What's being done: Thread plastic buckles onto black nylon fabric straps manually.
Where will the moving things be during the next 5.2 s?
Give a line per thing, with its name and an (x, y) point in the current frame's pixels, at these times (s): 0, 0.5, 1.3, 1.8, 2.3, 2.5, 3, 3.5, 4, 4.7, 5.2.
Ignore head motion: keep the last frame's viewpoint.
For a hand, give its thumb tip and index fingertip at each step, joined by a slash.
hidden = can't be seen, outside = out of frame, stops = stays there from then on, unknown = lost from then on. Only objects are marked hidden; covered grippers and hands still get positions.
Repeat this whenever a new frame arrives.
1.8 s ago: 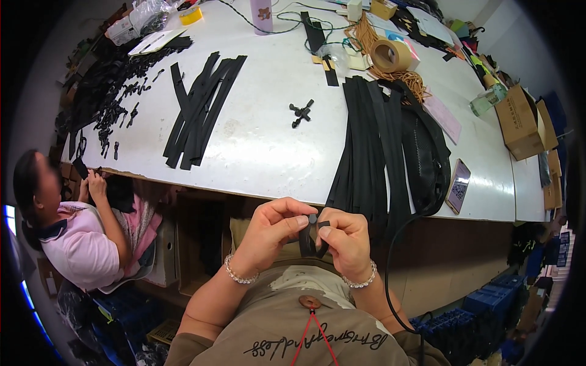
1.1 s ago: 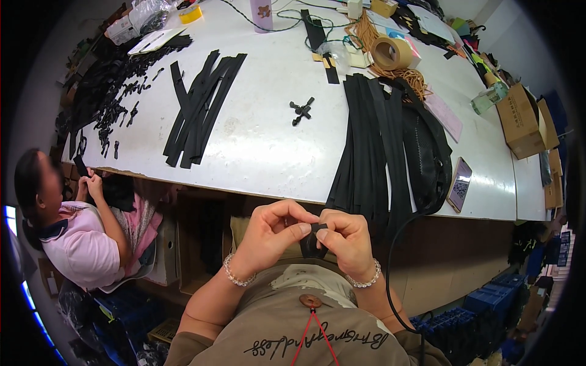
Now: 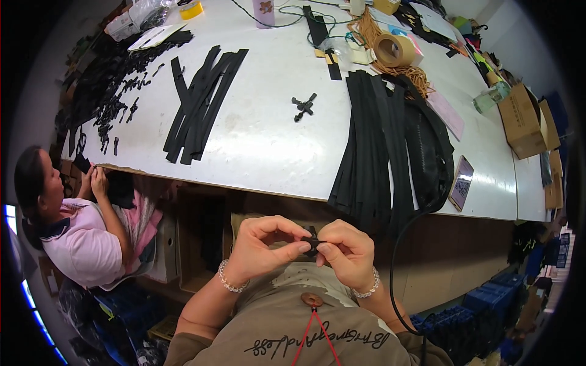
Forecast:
black nylon zipper strap: (309, 243) (308, 226) (306, 223) (309, 236) (303, 233) (300, 233) (299, 233) (296, 232) (299, 233) (301, 233) (306, 228)
small black slider buckle: (313, 241) (315, 250) (313, 240) (313, 235) (306, 217) (305, 206) (305, 207) (302, 208) (309, 207) (308, 210) (309, 220)
left hand: (305, 247)/(305, 237) (306, 254)/(305, 247) (305, 247)/(303, 239) (308, 241)/(308, 230) (301, 221)/(302, 219) (299, 209)/(302, 209) (301, 209)/(304, 209) (298, 210)/(302, 210) (305, 210)/(306, 209) (304, 211)/(304, 210) (302, 226)/(302, 221)
right hand: (321, 246)/(320, 246) (320, 256)/(322, 246) outside (320, 244)/(321, 232) (312, 220)/(312, 221) (311, 211)/(310, 212) (312, 209)/(310, 210) (311, 207)/(309, 209) (316, 210)/(314, 210) (316, 208)/(314, 210) (312, 228)/(317, 222)

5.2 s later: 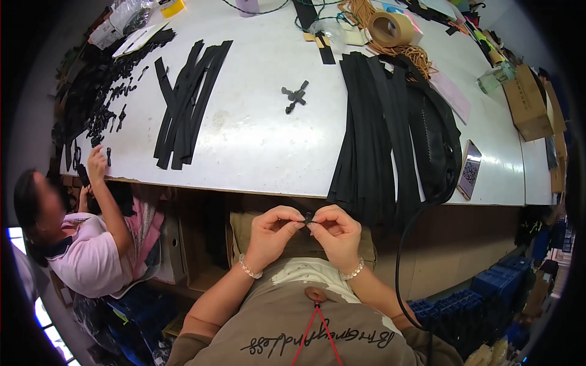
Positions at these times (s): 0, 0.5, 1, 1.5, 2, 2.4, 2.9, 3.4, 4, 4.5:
small black slider buckle: (309, 219) (307, 214) (310, 205) (309, 207) (308, 204) (308, 207) (307, 206) (306, 225) (309, 227) hidden
left hand: (301, 225)/(300, 220) (302, 218)/(300, 213) (307, 208)/(309, 209) (307, 207)/(305, 208) (304, 209)/(304, 207) (303, 209)/(305, 209) (303, 208)/(305, 209) (300, 231)/(297, 225) (303, 233)/(301, 229) (306, 231)/(305, 230)
right hand: (312, 227)/(317, 221) (314, 218)/(314, 216) (320, 205)/(316, 208) (317, 204)/(313, 207) (313, 210)/(311, 210) (313, 209)/(314, 208) (314, 206)/(313, 206) (311, 230)/(314, 226) (311, 236)/(316, 230) (313, 230)/(316, 226)

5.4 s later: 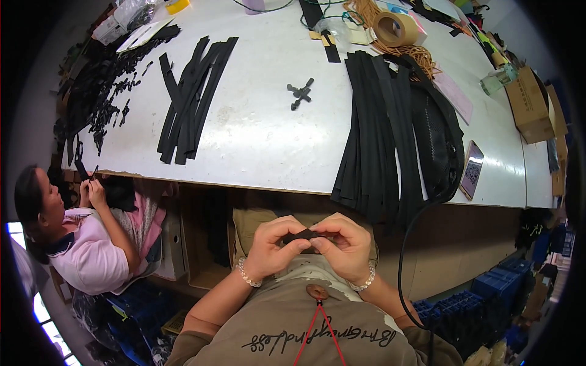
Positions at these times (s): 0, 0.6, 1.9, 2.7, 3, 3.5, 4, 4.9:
black nylon zipper strap: (299, 237) (289, 242) (285, 240) (289, 235) (289, 236) (305, 227) (308, 226) (272, 219)
small black slider buckle: hidden (316, 236) (311, 237) (309, 229) (310, 231) (310, 223) (311, 230) (313, 242)
left hand: (309, 242)/(305, 239) (310, 241)/(309, 237) (308, 241)/(307, 233) (306, 235)/(304, 226) (306, 237)/(305, 229) (306, 231)/(304, 225) (308, 217)/(307, 215) (308, 246)/(304, 242)
right hand: (315, 241)/(316, 230) (316, 241)/(318, 231) (315, 243)/(316, 237) (314, 236)/(315, 232) (314, 237)/(317, 231) (314, 233)/(316, 226) (318, 218)/(320, 214) (315, 249)/(316, 237)

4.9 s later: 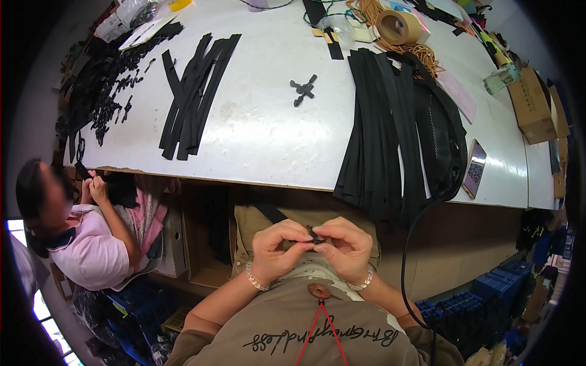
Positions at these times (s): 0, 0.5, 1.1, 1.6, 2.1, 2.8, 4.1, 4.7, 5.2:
black nylon zipper strap: (274, 215) (275, 214) (273, 214) (275, 215) (274, 214) (276, 215) (276, 215) (283, 214) (288, 215)
small black slider buckle: (315, 239) (314, 244) (314, 247) (314, 251) (313, 251) (312, 256) (315, 250) (312, 247) (317, 252)
left hand: (310, 243)/(306, 238) (311, 248)/(307, 243) (312, 250)/(306, 245) (310, 253)/(305, 249) (309, 254)/(305, 249) (303, 257)/(302, 251) (310, 254)/(307, 247) (311, 254)/(306, 245) (315, 259)/(313, 251)
right hand: (317, 246)/(318, 233) (315, 253)/(319, 240) (315, 256)/(318, 244) (314, 259)/(318, 245) (315, 260)/(318, 250) (316, 263)/(315, 252) (319, 253)/(317, 242) (322, 251)/(324, 245) (324, 253)/(327, 249)

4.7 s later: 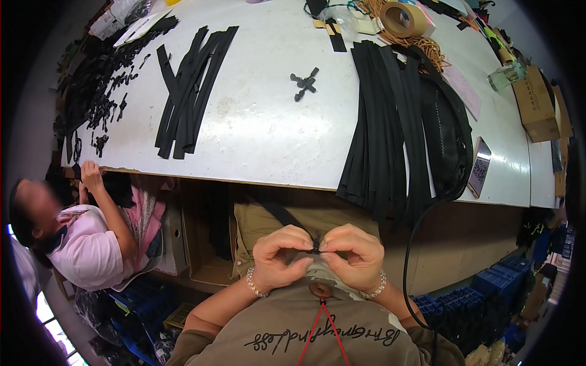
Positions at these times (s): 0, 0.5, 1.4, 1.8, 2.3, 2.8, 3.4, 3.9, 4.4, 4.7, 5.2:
black nylon zipper strap: (284, 216) (289, 217) (290, 217) (292, 216) (290, 215) (283, 213) (311, 228) (314, 221) stops
small black slider buckle: (315, 250) (320, 256) (319, 256) (318, 259) (321, 256) (320, 255) (319, 218) (318, 197) stops
left hand: (313, 256)/(309, 248) (318, 262)/(316, 255) (312, 261)/(308, 256) (311, 259)/(308, 255) (312, 256)/(313, 251) (312, 253)/(312, 249) (314, 222)/(315, 216) (312, 202)/(313, 199) stops
right hand: (325, 254)/(328, 248) (327, 256)/(330, 253) (323, 261)/(326, 252) (321, 265)/(324, 255) (324, 261)/(326, 252) (324, 258)/(327, 250) (322, 221)/(326, 216) (327, 202)/(327, 199) (327, 201)/(326, 201) (327, 201)/(328, 202) (324, 205)/(325, 202)

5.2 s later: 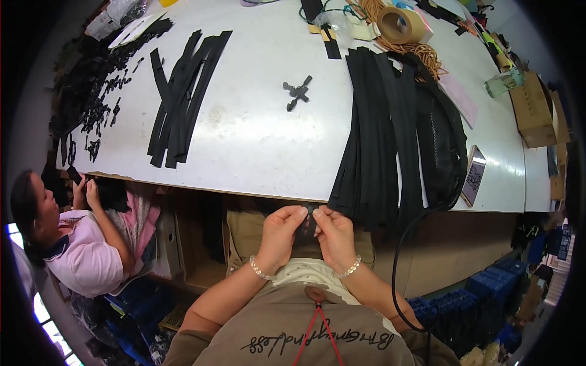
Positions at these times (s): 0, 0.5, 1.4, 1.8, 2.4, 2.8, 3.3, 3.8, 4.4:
black nylon zipper strap: (306, 231) (308, 241) (306, 228) (304, 240) (323, 211) (332, 231) (324, 227) (321, 219) (317, 216)
small black slider buckle: (309, 210) (309, 229) (308, 205) (308, 225) (316, 230) (323, 233) (332, 237) hidden hidden
left hand: (304, 213)/(306, 211) (304, 234)/(301, 228) (302, 206)/(305, 207) (304, 227)/(311, 220) (341, 172)/(337, 172) (341, 181)/(334, 191) (294, 149)/(300, 164) (328, 199)/(329, 187) (319, 183)/(319, 176)
right hand: (316, 215)/(317, 212) (315, 235)/(320, 229) (316, 206)/(318, 206) (317, 224)/(314, 221) (333, 179)/(327, 170) (335, 199)/(325, 195) (338, 245)/(332, 245) (323, 230)/(317, 230) (321, 230)/(315, 230)

